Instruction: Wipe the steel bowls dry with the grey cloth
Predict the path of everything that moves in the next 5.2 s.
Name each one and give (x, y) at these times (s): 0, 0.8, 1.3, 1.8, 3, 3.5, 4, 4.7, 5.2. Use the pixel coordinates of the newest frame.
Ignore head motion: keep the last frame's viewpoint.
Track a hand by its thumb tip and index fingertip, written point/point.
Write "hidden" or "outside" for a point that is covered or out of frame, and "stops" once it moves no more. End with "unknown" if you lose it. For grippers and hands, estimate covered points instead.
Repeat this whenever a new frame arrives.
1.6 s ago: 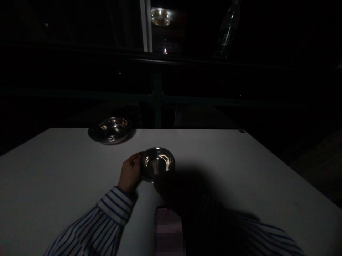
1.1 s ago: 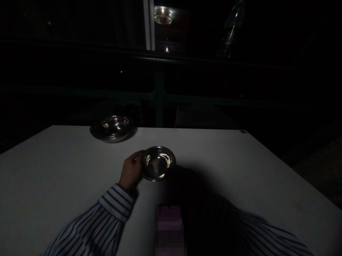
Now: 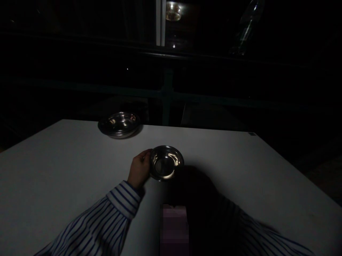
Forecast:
grey cloth: hidden hidden (180, 155) (177, 150) (167, 149) (171, 149) (163, 150) (178, 151) (160, 149)
left hand: (151, 152)/(153, 151) (152, 152)/(155, 151) (152, 152)/(156, 151) (152, 152)/(158, 151) (154, 152)/(160, 153) (153, 153)/(159, 154) (152, 152)/(158, 153) (153, 153)/(160, 155) (151, 152)/(157, 154)
right hand: (177, 187)/(174, 176) (179, 176)/(176, 165) (180, 166)/(175, 158) (179, 160)/(175, 157) (167, 151)/(167, 152) (170, 150)/(170, 150) (164, 151)/(163, 151) (177, 155)/(177, 156) (163, 150)/(162, 151)

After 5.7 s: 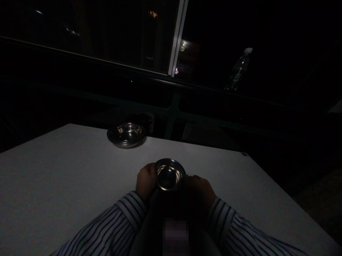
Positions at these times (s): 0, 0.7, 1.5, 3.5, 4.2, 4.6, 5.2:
small steel bowl: (170, 175) (169, 174) (161, 174) (167, 169) (166, 173) (165, 172) (171, 172)
grey cloth: (169, 160) (176, 158) (157, 161) hidden (195, 175) (187, 167) (199, 173)
right hand: (182, 188)/(182, 186) (178, 161)/(175, 157) (159, 165)/(157, 164) (161, 189)/(159, 188) (169, 191)/(164, 188) (189, 170)/(182, 166) (202, 164)/(198, 160)

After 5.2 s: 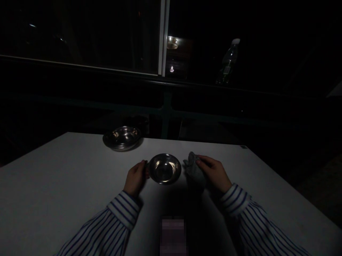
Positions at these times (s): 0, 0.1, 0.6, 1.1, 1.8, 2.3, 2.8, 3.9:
grey cloth: (194, 170) (194, 169) (193, 164) (189, 150) (188, 149) (182, 147) (188, 156) (178, 155)
right hand: (196, 161)/(193, 157) (197, 160)/(194, 156) (195, 154)/(191, 152) (190, 150)/(186, 140) (192, 151)/(185, 145) (186, 155)/(184, 147) (212, 138)/(207, 136) (192, 153)/(187, 143)

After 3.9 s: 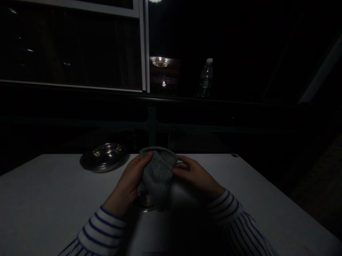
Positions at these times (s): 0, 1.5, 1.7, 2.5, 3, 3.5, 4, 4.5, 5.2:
grey cloth: (158, 176) (162, 168) (173, 172) (174, 191) (171, 177) (170, 167) (168, 167) (173, 169) (163, 162)
left hand: (156, 155)/(158, 153) (136, 149)/(142, 149) (147, 152)/(148, 151) (172, 171)/(175, 168) (149, 156)/(150, 157) (135, 154)/(134, 148) (135, 155)/(136, 155) (142, 156)/(145, 157) (163, 162)/(164, 161)
right hand: (172, 172)/(168, 160) (181, 169)/(180, 174) (183, 160)/(185, 167) (175, 166)/(174, 176) (195, 153)/(194, 150) (203, 150)/(201, 149) (202, 154)/(198, 154) (203, 147)/(200, 149) (167, 175)/(162, 168)

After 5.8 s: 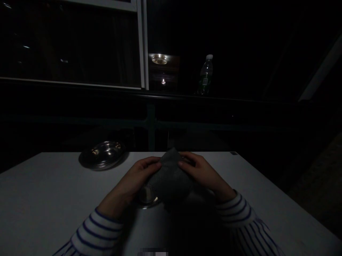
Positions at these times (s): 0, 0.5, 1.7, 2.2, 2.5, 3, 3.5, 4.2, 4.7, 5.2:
small steel bowl: (148, 197) (148, 197) (151, 183) (156, 182) (154, 182) (164, 171) (154, 161) (148, 161) stops
grey cloth: (170, 178) (166, 182) (192, 171) (191, 173) (188, 171) (178, 167) (172, 165) (162, 162) (167, 159) (165, 161)
left hand: (163, 163)/(167, 159) (165, 161)/(166, 160) (161, 198)/(161, 198) (153, 186)/(153, 191) (154, 175)/(152, 183) (160, 158)/(162, 162) (155, 155)/(157, 157) (148, 153)/(152, 154) (155, 157)/(159, 156) (148, 153)/(152, 153)
right hand: (178, 162)/(173, 154) (172, 177)/(166, 164) (193, 157)/(188, 155) (191, 158)/(185, 157) (189, 159)/(184, 158) (182, 162)/(176, 157) unknown

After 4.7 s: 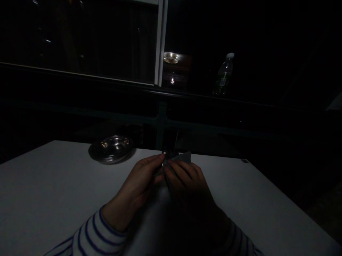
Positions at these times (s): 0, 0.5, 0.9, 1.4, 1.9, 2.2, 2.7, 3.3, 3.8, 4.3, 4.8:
small steel bowl: (168, 160) (165, 161) (168, 159) (166, 161) (167, 159) (167, 160) (167, 160) (167, 165) (170, 163) (170, 159) (167, 184)
grey cloth: (180, 161) (177, 162) (180, 161) (178, 163) (179, 161) (177, 164) (177, 162) (175, 164) (169, 176) (173, 166) (176, 173)
left hand: (167, 157)/(171, 157) (160, 152)/(164, 152) (168, 157)/(172, 157) (162, 153)/(166, 153) (166, 155)/(171, 156) (163, 152)/(168, 154) (165, 154)/(171, 156) (170, 156)/(176, 157) (172, 158)/(179, 162) (171, 156)/(177, 159) (178, 165)/(186, 167)
right hand: (170, 183)/(164, 169) (170, 188)/(163, 177) (169, 186)/(164, 170) (170, 187)/(162, 176) (170, 186)/(164, 172) (169, 188)/(162, 175) (171, 184)/(164, 172) (173, 182)/(170, 168) (171, 183)/(169, 167) (168, 187)/(164, 172) (180, 172)/(177, 160)

